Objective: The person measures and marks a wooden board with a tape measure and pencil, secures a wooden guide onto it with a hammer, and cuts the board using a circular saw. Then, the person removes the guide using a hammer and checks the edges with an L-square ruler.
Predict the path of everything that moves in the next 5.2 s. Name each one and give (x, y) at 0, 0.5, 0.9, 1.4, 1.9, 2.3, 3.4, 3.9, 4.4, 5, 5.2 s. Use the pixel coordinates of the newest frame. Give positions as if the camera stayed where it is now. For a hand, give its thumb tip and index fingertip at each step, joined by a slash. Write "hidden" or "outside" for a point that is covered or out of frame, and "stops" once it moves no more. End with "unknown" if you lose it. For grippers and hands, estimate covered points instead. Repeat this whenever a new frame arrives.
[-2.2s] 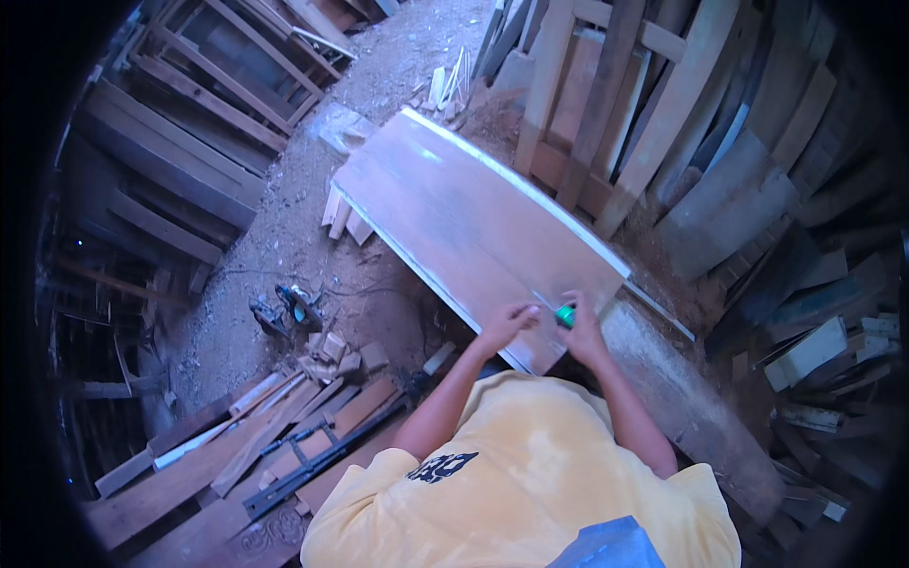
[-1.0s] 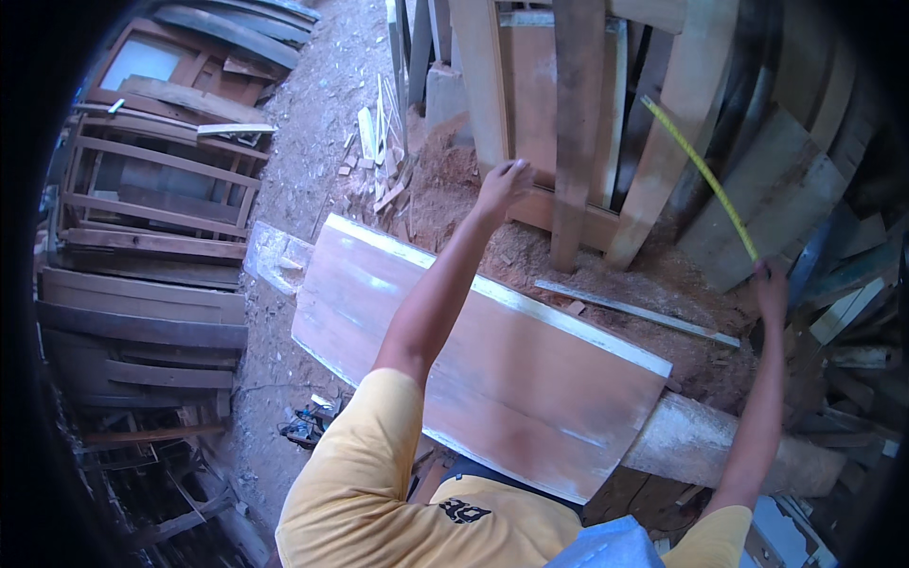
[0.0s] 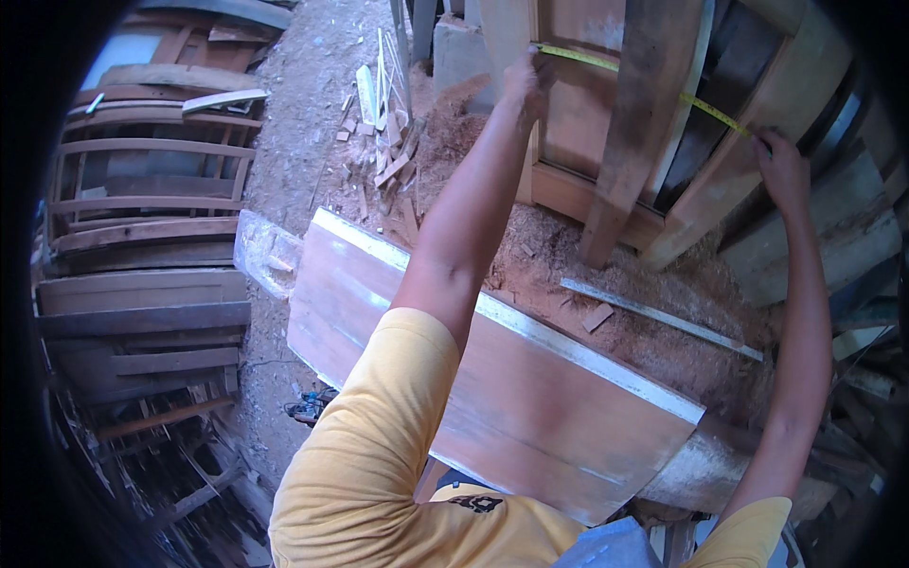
green tape measure with yellow blade: (760, 142) (772, 152) (786, 148) (801, 164) (801, 164) (796, 163) (820, 187) (820, 177) stops
left hand: (533, 47)/(540, 47) (536, 50)/(539, 48) (445, 26)/(453, 26) (472, 26)/(471, 26) (471, 25)/(471, 20) (469, 24)/(464, 23) (512, 27)/(511, 25) (533, 33)/(521, 33) (538, 37)/(527, 36) (521, 32)/(519, 28) (517, 30)/(520, 29)
right hand: (757, 139)/(758, 132) (772, 151)/(778, 148) (784, 144)/(789, 140) (796, 160)/(801, 162) (796, 166)/(801, 174) (794, 167)/(801, 172) (814, 175)/(827, 179) (816, 170)/(829, 171) (820, 177)/(831, 177) (810, 170)/(817, 173) (807, 171)/(818, 173)

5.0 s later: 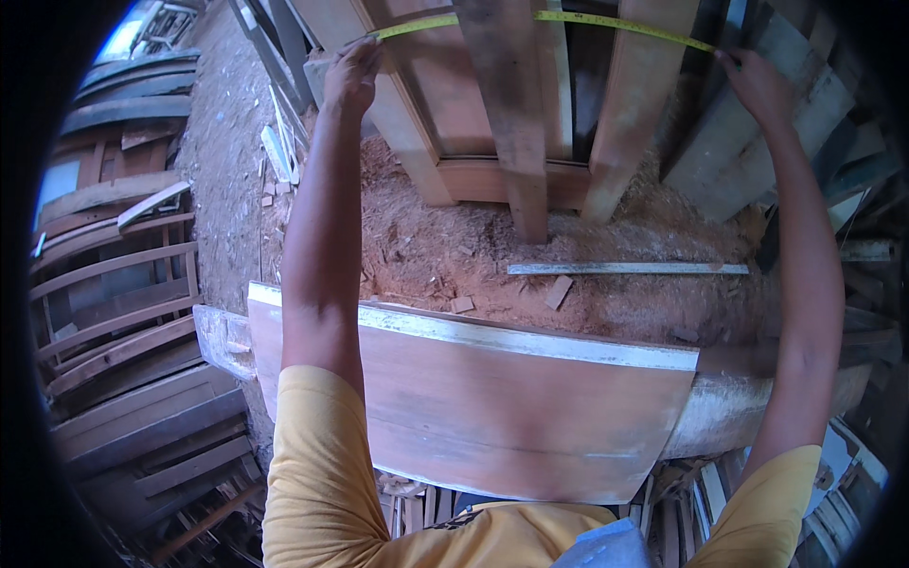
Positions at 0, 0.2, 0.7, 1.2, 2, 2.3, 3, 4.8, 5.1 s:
green tape measure with yellow blade: (727, 55) (728, 57) (728, 58) (752, 155) (666, 403) (674, 404) (688, 360) (674, 312) (683, 300)
black pencil: hidden hidden hidden hidden hidden hidden hidden outside (711, 409)
left hand: (368, 40)/(366, 36) (364, 40)/(368, 37) (367, 36)/(364, 32) (433, 28)/(438, 21) (565, 491)/(567, 482) (604, 488)/(604, 479) (609, 481)/(608, 475) (605, 496)/(600, 491) (604, 497)/(599, 492)
right hand: (721, 54)/(731, 55) (718, 55)/(732, 55) (720, 56)/(736, 54) (746, 145)/(745, 149) (667, 398)/(673, 387) (676, 389)/(680, 375) (666, 346)/(670, 312) (789, 567)/(781, 567) (683, 430)/(680, 423)

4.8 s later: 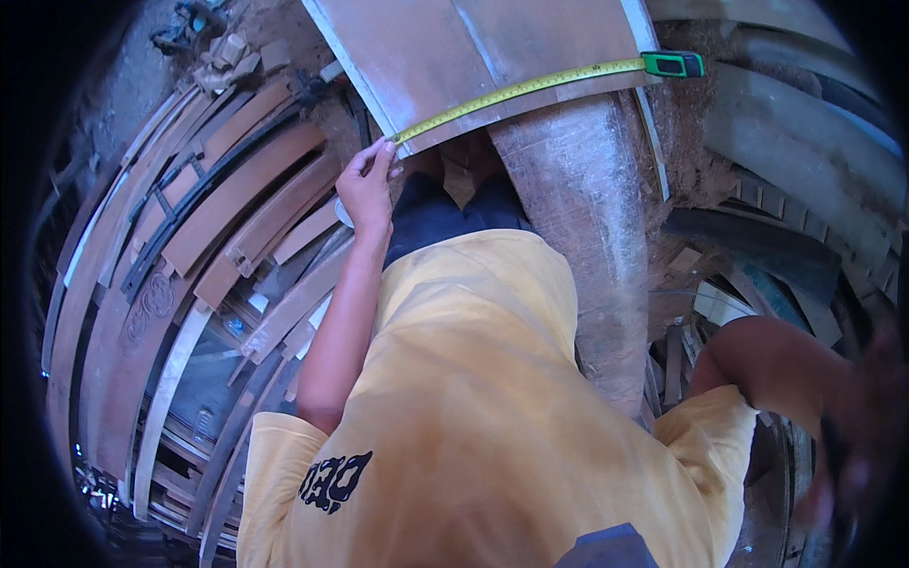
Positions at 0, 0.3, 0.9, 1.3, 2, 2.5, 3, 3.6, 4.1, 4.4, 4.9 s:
green tape measure with yellow blade: (672, 64) (693, 63) (686, 68) (683, 67) (680, 68) (680, 68) (680, 69) (680, 69) (684, 68) (671, 65) (671, 65)
black pencil: (831, 452) (682, 96) (669, 103) (655, 100) (641, 96) (643, 96) (644, 98) (643, 100) (658, 99) (646, 124) (638, 138)
left hand: (391, 144)/(390, 139) (390, 143)/(388, 139) (399, 136)/(390, 138) (402, 135)/(389, 138) (415, 130)/(387, 139) (415, 131)/(386, 139) (415, 131)/(386, 139) (415, 131)/(387, 139) (418, 132)/(378, 138) (531, 129)/(523, 101) (563, 151)/(567, 136)
right hand: (806, 435)/(866, 371) (622, 84)/(627, 73) (624, 89)/(630, 84) (611, 86)/(616, 80) (596, 89)/(602, 82) (597, 91)/(602, 84) (598, 89)/(603, 82) (597, 91)/(604, 84) (608, 93)/(611, 87) (609, 123)/(606, 113) (587, 135)/(594, 149)

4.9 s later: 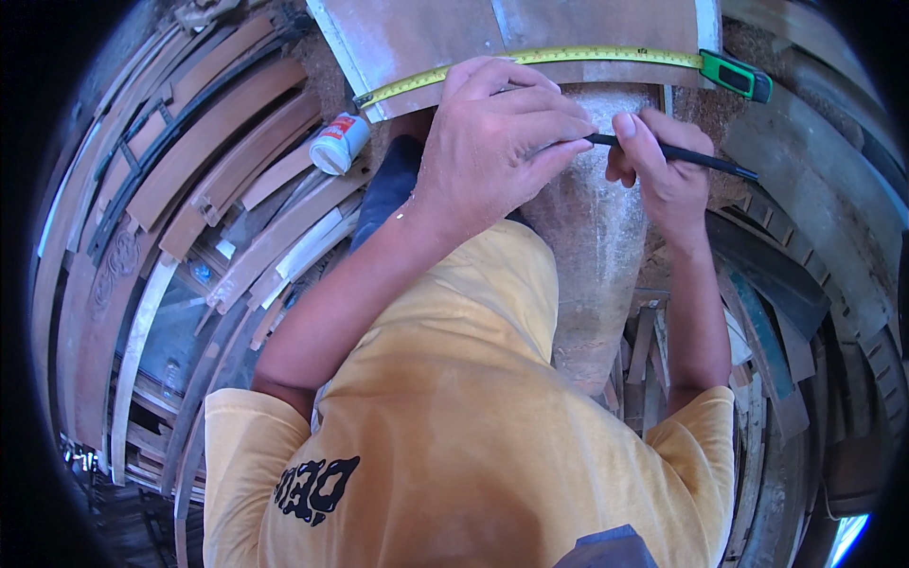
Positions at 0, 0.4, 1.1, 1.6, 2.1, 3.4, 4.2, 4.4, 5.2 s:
black pencil: (672, 152) (657, 152) (687, 93) (684, 93) (682, 92) (780, 115) (773, 112) stops
left hand: (572, 146)/(581, 128) (570, 163)/(576, 147) (425, 85)/(319, 53) (431, 84)/(322, 60) (431, 81)/(327, 59) (379, 92)/(369, 92) (393, 97)/(393, 81) (398, 94)/(392, 79) (379, 98)/(379, 93)
right hand: (607, 132)/(611, 148) (613, 138)/(623, 163) (630, 74)/(634, 62) (626, 73)/(630, 63) (627, 72)/(633, 65) (731, 68)/(758, 52) (724, 75)/(744, 57) (723, 73)/(742, 52) (727, 80)/(751, 56)

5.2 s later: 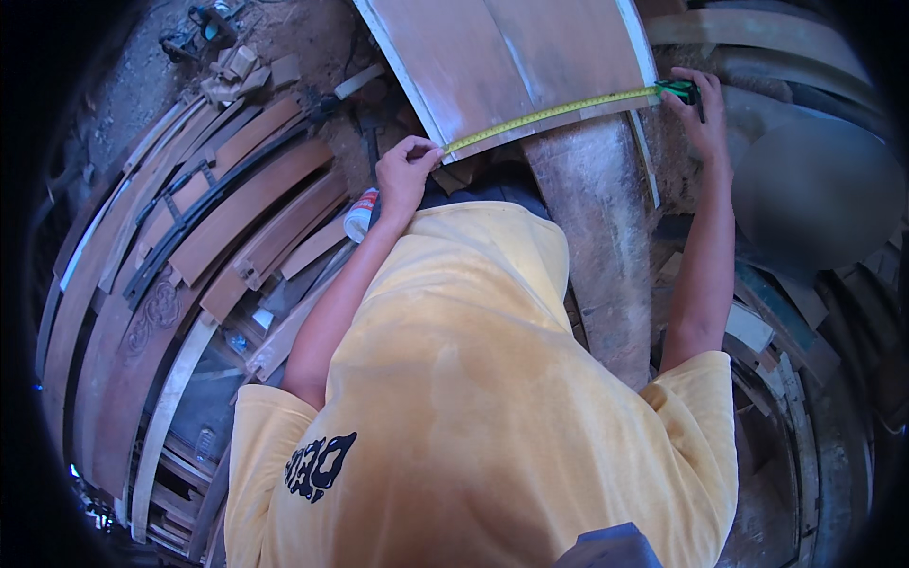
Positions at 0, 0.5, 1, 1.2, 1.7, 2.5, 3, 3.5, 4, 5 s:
green tape measure with yellow blade: (676, 91) (677, 90) (680, 92) (678, 91) (670, 44) hidden hidden hidden hidden hidden
black pencil: (699, 102) (700, 104) (703, 109) (702, 108) (709, 79) hidden hidden hidden hidden hidden
left hand: (437, 151)/(435, 149) (434, 148)/(434, 146) (438, 149)/(437, 147) (439, 149)/(436, 149) (391, 112)/(389, 111) outside unknown
right hand: (667, 92)/(677, 69) (669, 91)/(681, 71) (672, 92)/(683, 72) (671, 93)/(683, 74) (674, 61)/(690, 41) unknown

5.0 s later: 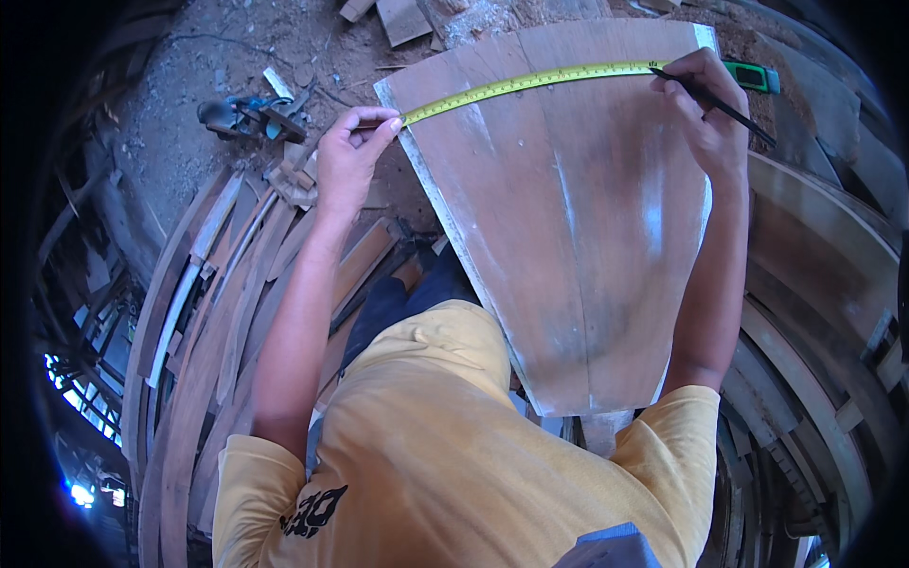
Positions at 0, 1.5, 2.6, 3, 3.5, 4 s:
green tape measure with yellow blade: (751, 78) (750, 75) (747, 74) (762, 80) (482, 332) (595, 424)
black pencil: (714, 104) (696, 94) (710, 98) (781, 113) (491, 368) hidden
left hand: (396, 124)/(393, 113) (397, 123)/(391, 116) (398, 122)/(393, 115) (408, 109)/(407, 107) (441, 318)/(443, 309) (456, 319)/(457, 305)
right hand: (671, 80)/(670, 73) (646, 80)/(655, 77) (672, 75)/(672, 73) (741, 65)/(768, 51) (466, 356)/(500, 348) (593, 418)/(603, 427)

